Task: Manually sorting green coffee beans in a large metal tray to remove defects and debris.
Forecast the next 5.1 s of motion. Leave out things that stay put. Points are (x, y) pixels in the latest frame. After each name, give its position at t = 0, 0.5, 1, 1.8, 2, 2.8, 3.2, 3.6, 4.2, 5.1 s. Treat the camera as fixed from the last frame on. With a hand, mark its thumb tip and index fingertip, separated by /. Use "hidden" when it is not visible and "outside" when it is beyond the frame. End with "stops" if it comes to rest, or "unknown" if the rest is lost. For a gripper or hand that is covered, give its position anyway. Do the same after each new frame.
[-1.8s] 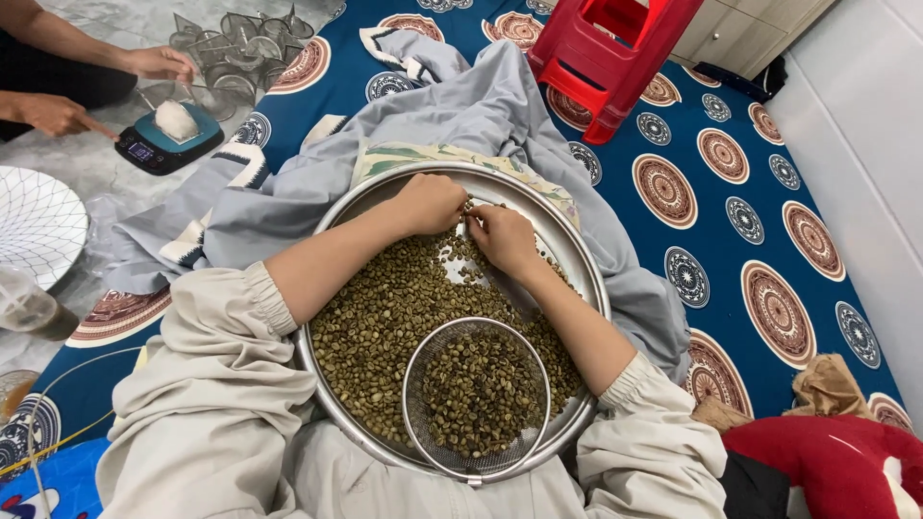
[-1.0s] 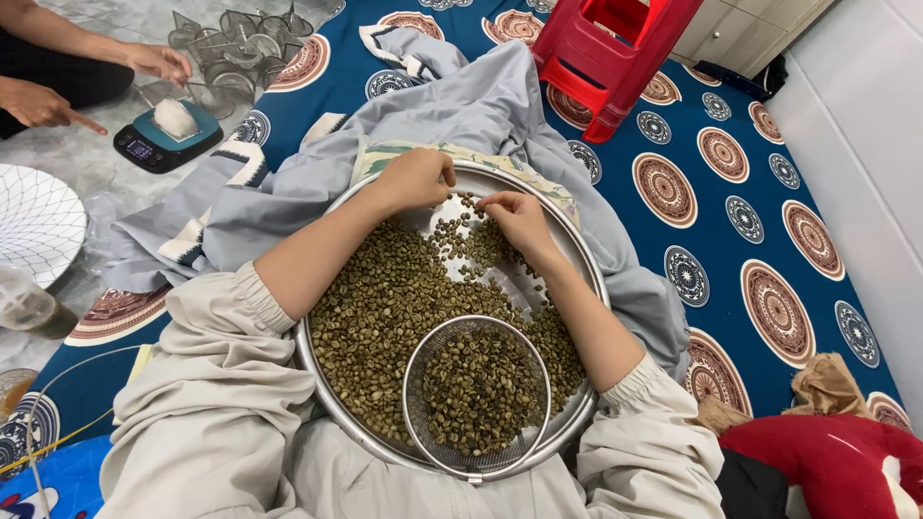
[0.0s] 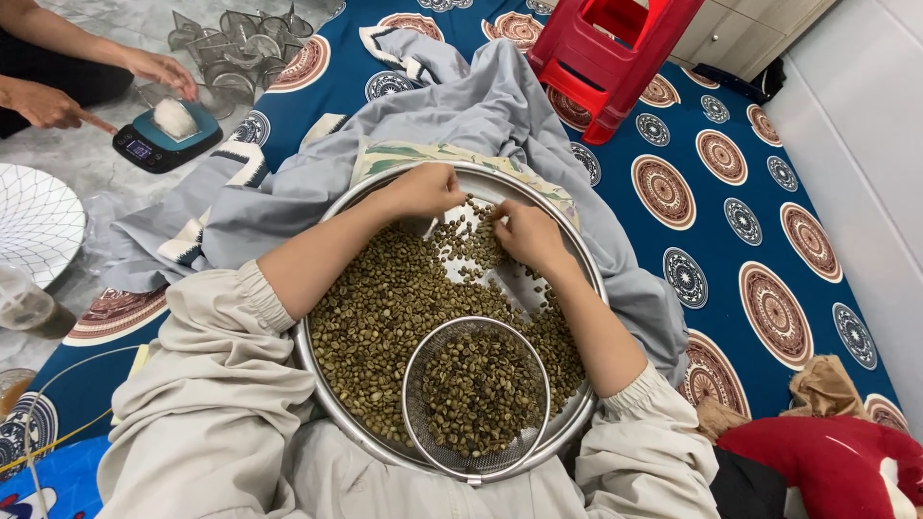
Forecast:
left hand: (460, 211)/(443, 214) (464, 206)/(452, 216) (456, 234)/(453, 230) (459, 231)/(451, 228) (460, 230)/(452, 226) (460, 215)/(453, 215) (460, 196)/(447, 205) (444, 186)/(448, 207) (450, 213)/(454, 215) (460, 227)/(459, 226)
right hand: (503, 225)/(497, 220) (483, 232)/(490, 222) (471, 239)/(464, 230) (472, 236)/(471, 228) (470, 236)/(474, 228) (511, 206)/(514, 206) (517, 200)/(510, 202) (516, 207)/(510, 204) (482, 223)/(476, 217) (481, 223)/(477, 218)

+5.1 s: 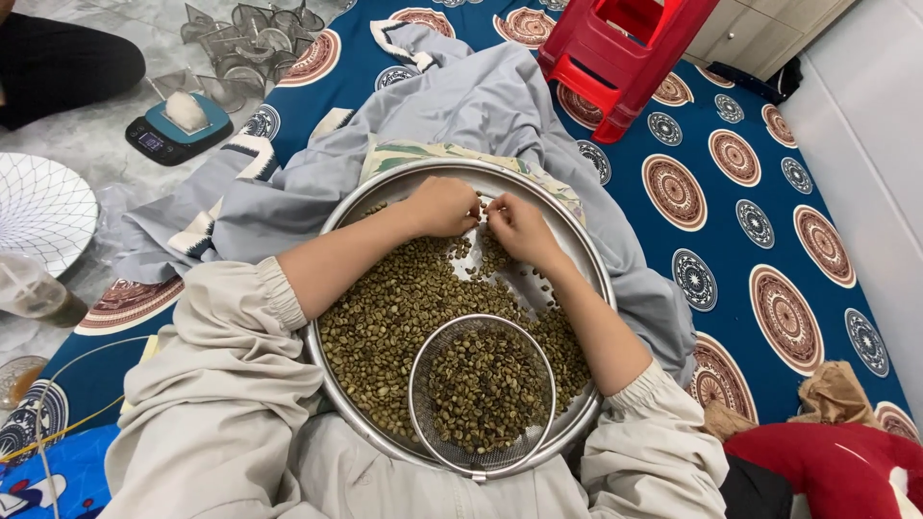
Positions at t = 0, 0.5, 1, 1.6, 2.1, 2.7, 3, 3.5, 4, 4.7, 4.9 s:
left hand: (472, 220)/(470, 220) (464, 212)/(461, 212) (465, 209)/(460, 209) (469, 181)/(470, 188) (477, 206)/(477, 213) (477, 226)/(492, 232) (484, 241)/(490, 241) (471, 225)/(473, 223) (480, 195)/(473, 200) (453, 145)/(453, 150) (455, 158)/(455, 164)
right hand: (493, 218)/(489, 212) (519, 211)/(502, 216) (494, 227)/(492, 224) (540, 199)/(530, 197) (502, 235)/(501, 229) (552, 193)/(545, 195) (524, 228)/(518, 228) (494, 234)/(491, 227) (485, 236)/(484, 230) (513, 227)/(501, 227) (486, 249)/(478, 243)

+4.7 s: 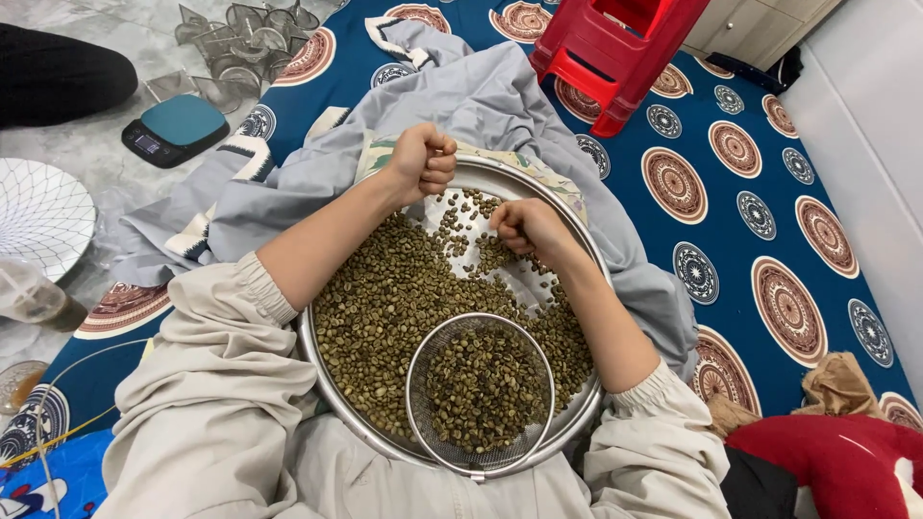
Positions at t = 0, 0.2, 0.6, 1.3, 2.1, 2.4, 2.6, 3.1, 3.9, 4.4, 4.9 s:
left hand: (446, 141)/(446, 147) (448, 154)/(448, 161) (465, 259)/(467, 261) (491, 243)/(477, 245) (466, 251)/(468, 246) (470, 239)/(467, 234) (476, 193)/(465, 205) (468, 211)/(465, 221) (498, 253)/(494, 238) (455, 205)/(453, 195) (459, 213)/(453, 205)
right hand: (508, 222)/(496, 223) (481, 245)/(474, 240) (474, 239)/(485, 235) (503, 189)/(498, 190) (509, 239)/(504, 230) (488, 238)/(488, 235) (489, 234)/(490, 230) (491, 234)/(491, 231) (561, 188)/(557, 184) (552, 213)/(561, 236) (493, 226)/(501, 233)

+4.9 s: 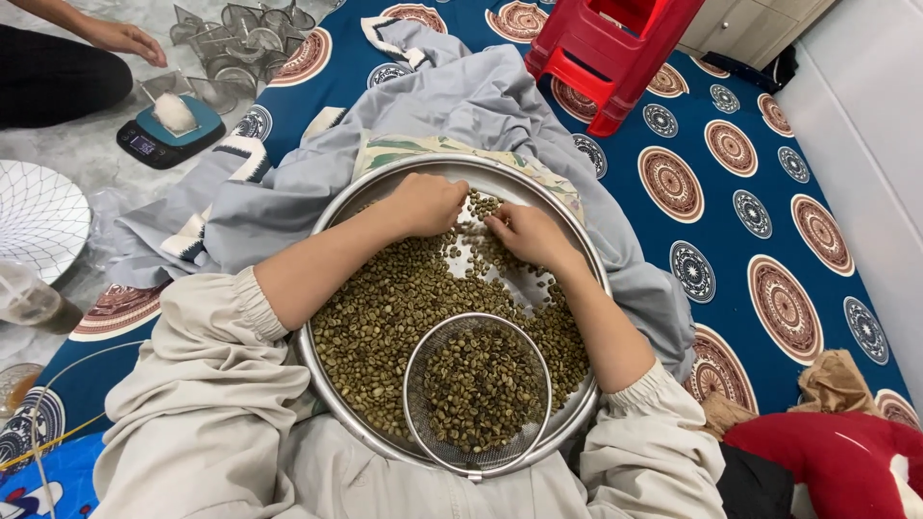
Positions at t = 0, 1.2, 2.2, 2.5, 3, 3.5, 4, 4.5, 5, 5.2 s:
left hand: (456, 210)/(450, 202) (461, 219)/(458, 219) (449, 217)/(455, 219) (451, 218)/(455, 218) (454, 219)/(458, 222) (456, 209)/(454, 207) (458, 205)/(455, 203) (470, 185)/(459, 187) (446, 179)/(449, 186) (451, 194)/(449, 213)
right hand: (490, 222)/(498, 230) (483, 228)/(484, 223) (497, 236)/(494, 231) (489, 229)/(491, 226) (539, 195)/(534, 192) (514, 230)/(513, 227) (505, 221)/(510, 222) (542, 192)/(535, 189) (499, 210)/(494, 203) (492, 213)/(490, 208)

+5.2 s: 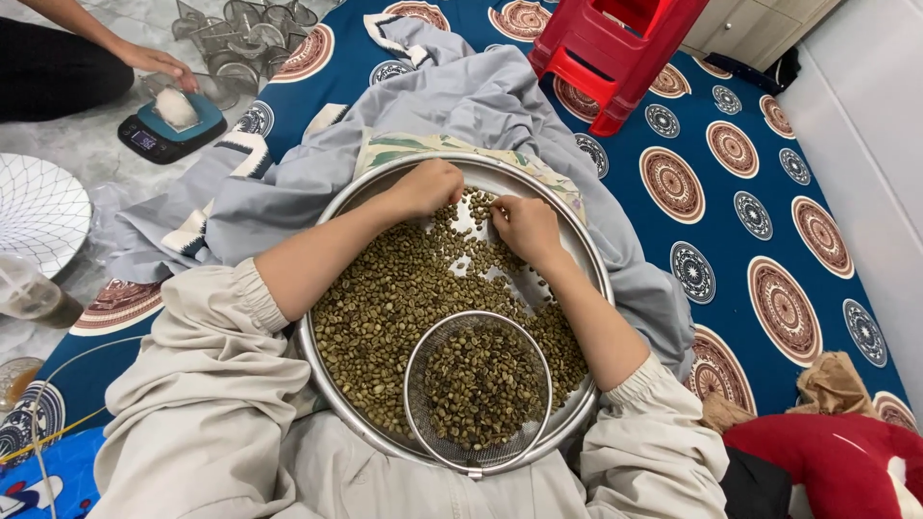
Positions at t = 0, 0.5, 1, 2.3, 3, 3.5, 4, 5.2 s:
left hand: (456, 190)/(454, 209) (465, 221)/(476, 221) (463, 215)/(475, 216) (468, 200)/(477, 194) (462, 195)/(465, 193) (460, 200)/(459, 198) (459, 203)/(458, 195) (469, 214)/(477, 221)
right hand: (497, 211)/(495, 206) (525, 191)/(533, 201) (515, 223)/(511, 215) (513, 212)/(506, 208) (501, 219)/(495, 214) (490, 214)/(491, 209) (531, 191)/(523, 193) (519, 204)/(507, 213)

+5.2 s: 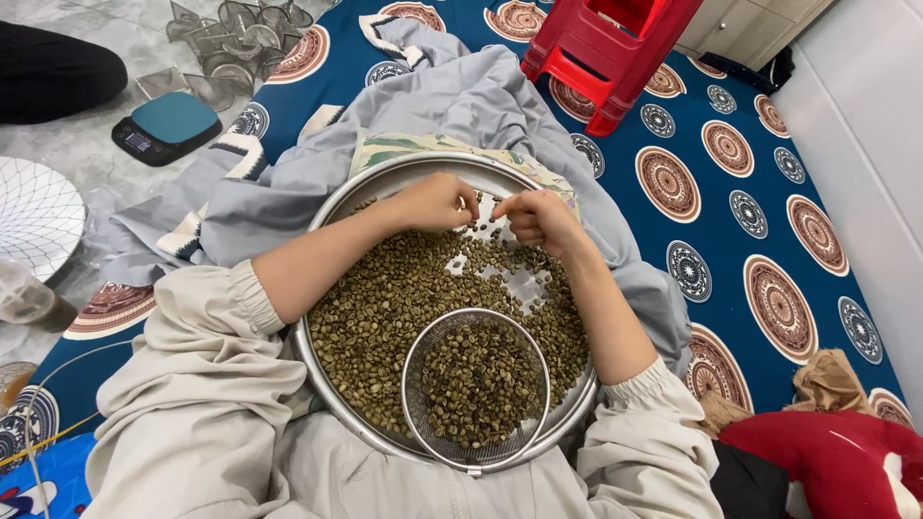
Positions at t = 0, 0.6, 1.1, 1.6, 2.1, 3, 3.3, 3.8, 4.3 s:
left hand: (463, 216)/(471, 222) (467, 228)/(468, 221) (466, 218)/(470, 210) (475, 222)/(476, 219) (470, 186)/(473, 186) (485, 233)/(484, 233) (479, 223)/(478, 224) (480, 211)/(474, 210) (481, 218)/(470, 217)
right hand: (512, 205)/(500, 214) (485, 228)/(489, 224) (513, 193)/(513, 199) (515, 208)/(515, 212) (542, 188)/(528, 187) (502, 238)/(499, 231) (493, 226)/(488, 218) (517, 194)/(515, 198) (535, 188)/(533, 192)

